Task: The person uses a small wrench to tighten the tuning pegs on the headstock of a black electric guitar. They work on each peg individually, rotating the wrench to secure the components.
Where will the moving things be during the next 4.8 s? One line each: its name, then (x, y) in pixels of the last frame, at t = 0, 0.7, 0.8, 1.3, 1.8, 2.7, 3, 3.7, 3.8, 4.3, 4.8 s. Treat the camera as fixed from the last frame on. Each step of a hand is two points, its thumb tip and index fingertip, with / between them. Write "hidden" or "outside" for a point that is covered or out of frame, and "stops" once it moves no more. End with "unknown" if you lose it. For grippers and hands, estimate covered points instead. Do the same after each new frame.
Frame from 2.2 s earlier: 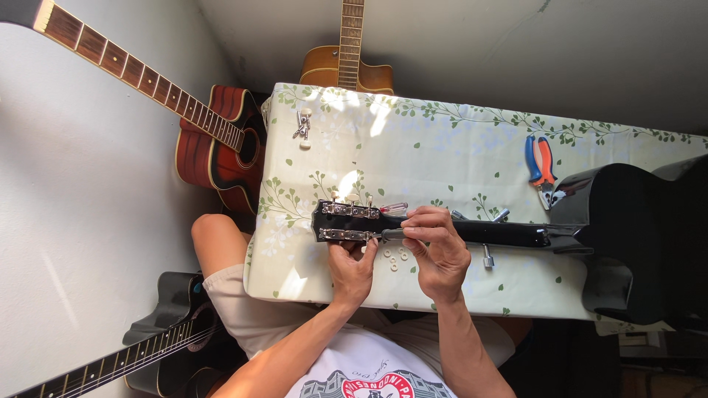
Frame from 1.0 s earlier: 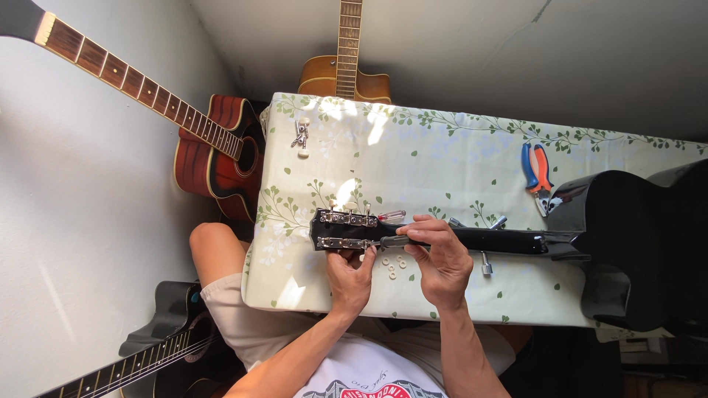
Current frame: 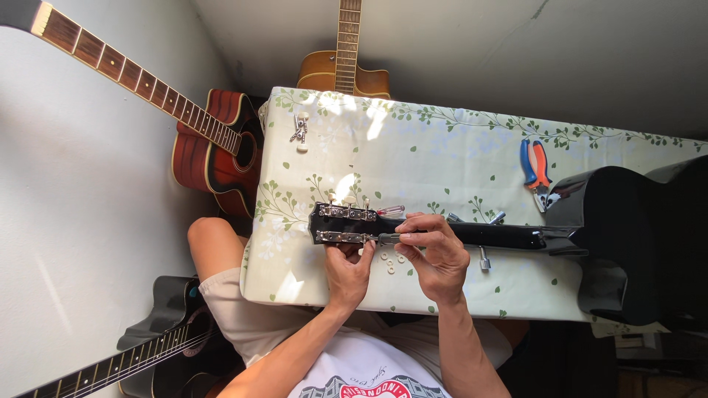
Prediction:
right hand: (396, 244)/(400, 240) (405, 239)/(404, 230) (406, 241)/(404, 232) (405, 241)/(410, 229) (400, 243)/(404, 236) (398, 241)/(403, 234) (398, 241)/(402, 234) (405, 241)/(401, 237) (403, 241)/(403, 232) (402, 239)/(406, 231) (404, 239)/(408, 235)

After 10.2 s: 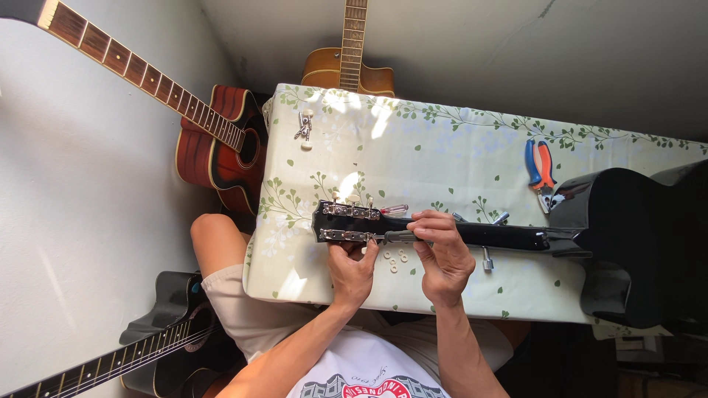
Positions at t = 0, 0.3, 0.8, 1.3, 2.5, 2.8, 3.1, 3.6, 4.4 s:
black-handled screwdriver: (399, 235) (399, 236) (404, 245) (452, 254) (459, 283) stops
left hand: (372, 244)/(354, 239) (372, 243)/(354, 238) (372, 243)/(355, 238) (373, 244)/(353, 240) (375, 240)/(358, 234) (375, 241)/(361, 236) (357, 260)/(351, 253) (364, 250)/(353, 230) (362, 250)/(356, 240)
right hand: (414, 239)/(412, 232) (404, 242)/(412, 235) (401, 244)/(409, 233) (443, 259)/(438, 248) (384, 236)/(375, 235) (381, 236)/(374, 235) (376, 242)/(373, 243) (377, 240)/(376, 242) (385, 233)/(380, 223)

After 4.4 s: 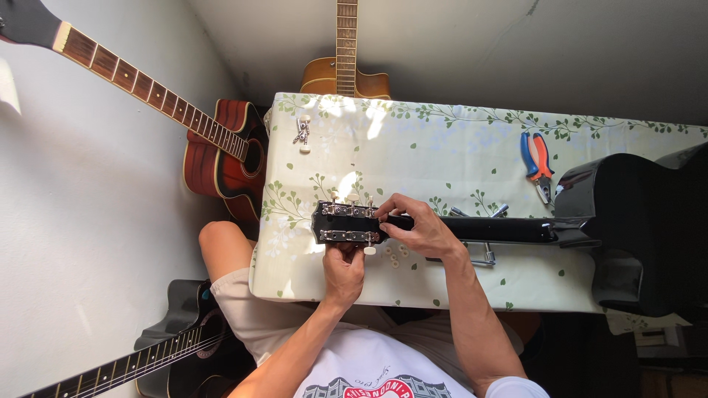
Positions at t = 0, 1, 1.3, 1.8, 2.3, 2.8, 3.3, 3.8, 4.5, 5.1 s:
left hand: (363, 246)/(357, 236) (311, 229)/(312, 221) (312, 226)/(311, 221) (304, 216)/(298, 211) (291, 156)/(288, 155) (293, 156)/(286, 152) (290, 164)/(285, 149) (285, 160)/(284, 150) (310, 155)/(293, 147) (308, 153)/(295, 151)
right hand: (382, 224)/(376, 215) (380, 222)/(374, 212) (379, 223)/(374, 213) (381, 222)/(375, 215) (384, 215)/(381, 210) (311, 161)/(312, 158) (300, 154)/(298, 157) (341, 162)/(341, 159) (363, 250)/(377, 249) (359, 247)/(372, 254)

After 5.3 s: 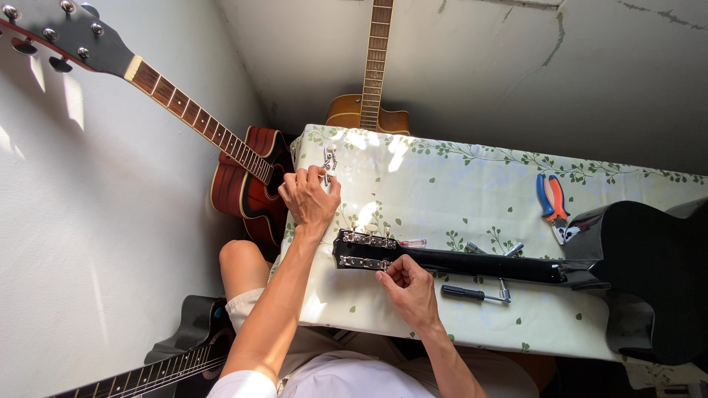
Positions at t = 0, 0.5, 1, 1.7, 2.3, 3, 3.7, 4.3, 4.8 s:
tuning peg with white knob: (383, 271) (388, 275) (388, 271) (395, 216) (338, 189) (328, 182) stops
left hand: (331, 178)/(321, 175) (327, 176)/(321, 176) (327, 177)/(322, 175) (325, 182)/(322, 180) (325, 181)/(321, 177) (319, 182)/(321, 177) (334, 229)/(328, 217) (353, 240)/(353, 230) (369, 238)/(370, 231)
right hand: (377, 273)/(389, 281) (385, 279)/(390, 280) (382, 273)/(392, 276) (393, 223)/(398, 222) (338, 196)/(339, 187) (329, 188)/(330, 183) (456, 211)/(452, 209) (507, 280)/(506, 276) (504, 285)/(512, 288)

